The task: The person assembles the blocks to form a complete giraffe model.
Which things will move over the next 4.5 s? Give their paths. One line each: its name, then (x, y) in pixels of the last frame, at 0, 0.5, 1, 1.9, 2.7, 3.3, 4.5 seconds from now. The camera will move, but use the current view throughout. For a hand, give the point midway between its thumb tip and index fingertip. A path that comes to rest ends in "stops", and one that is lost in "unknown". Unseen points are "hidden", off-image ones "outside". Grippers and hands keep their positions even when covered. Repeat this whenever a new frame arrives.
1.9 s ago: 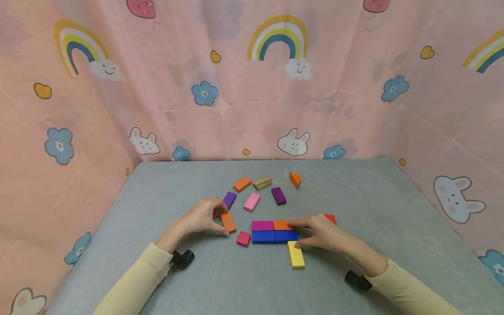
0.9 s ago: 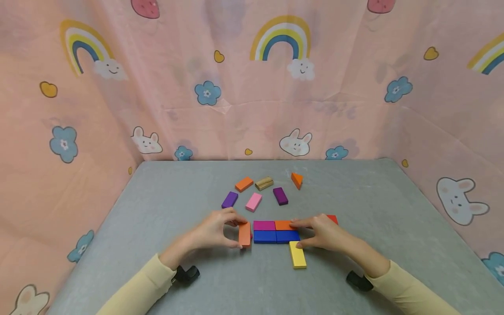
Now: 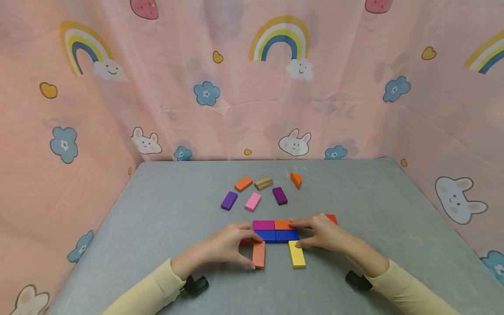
hot pink square block: (246, 242) (246, 242) (246, 242) (246, 242) (246, 242) (245, 238) (251, 265)
left hand: (267, 254) (267, 257) (266, 257) (267, 255) (258, 242) (251, 237) (256, 263)

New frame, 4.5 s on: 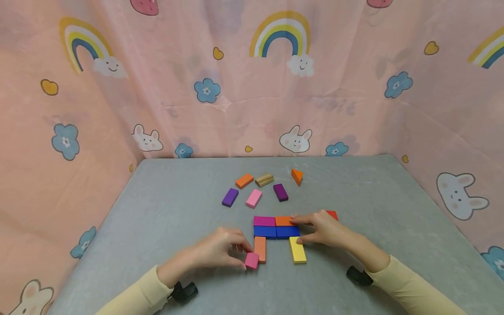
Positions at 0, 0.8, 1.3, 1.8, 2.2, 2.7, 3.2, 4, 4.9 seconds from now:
hot pink square block: (252, 261) (259, 268) stops
left hand: (257, 260) (263, 269) (259, 270) (259, 268) (259, 269) (259, 263) (267, 237) stops

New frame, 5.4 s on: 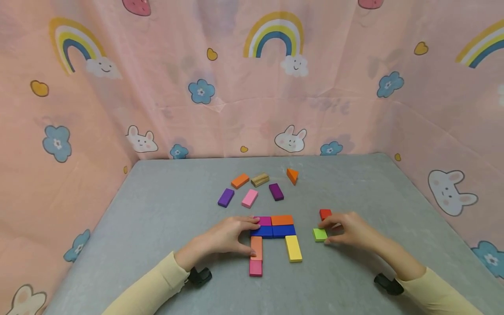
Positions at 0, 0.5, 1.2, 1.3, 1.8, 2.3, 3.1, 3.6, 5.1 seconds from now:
lime green square block: (320, 234) (320, 235) (306, 248) (303, 252) (297, 263) (298, 268) stops
right hand: (328, 234) (327, 235) (314, 247) (312, 251) (306, 262) (307, 265) (312, 267) (311, 266) (296, 196)

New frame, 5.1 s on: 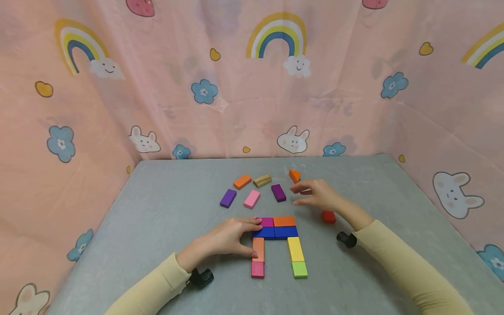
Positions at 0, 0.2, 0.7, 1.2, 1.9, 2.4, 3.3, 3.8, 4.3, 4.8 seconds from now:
dark plum rectangular block: (279, 192) (279, 192) (279, 192) (279, 193) (279, 191) (293, 198) (305, 219) stops
right hand: (299, 197) (294, 192) (286, 190) (285, 191) (286, 190) (299, 199) (310, 221) stops

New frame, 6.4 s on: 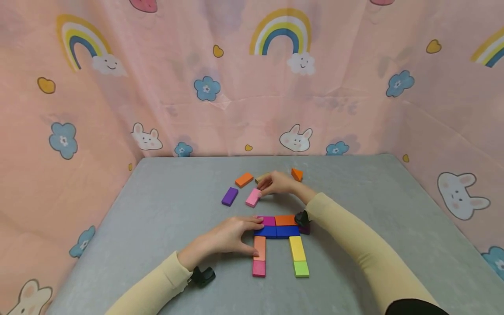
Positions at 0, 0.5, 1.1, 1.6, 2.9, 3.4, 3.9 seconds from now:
light pink rectangular block: (254, 198) (255, 199) (256, 200) (255, 201) (304, 199) (306, 203) (306, 203)
right hand: (265, 191) (263, 193) (264, 197) (264, 200) (311, 198) (315, 202) (315, 203)

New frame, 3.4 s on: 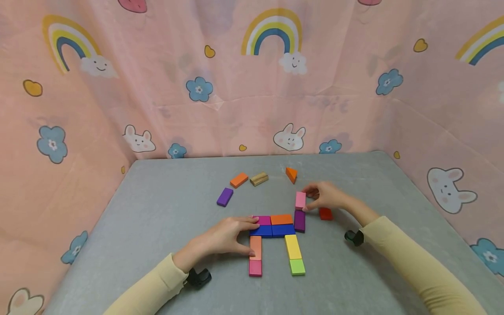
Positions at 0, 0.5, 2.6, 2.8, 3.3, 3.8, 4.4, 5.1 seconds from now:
right hand: (309, 200) (309, 201) (308, 199) (308, 199) (283, 177) (272, 176) (269, 176) (265, 180)

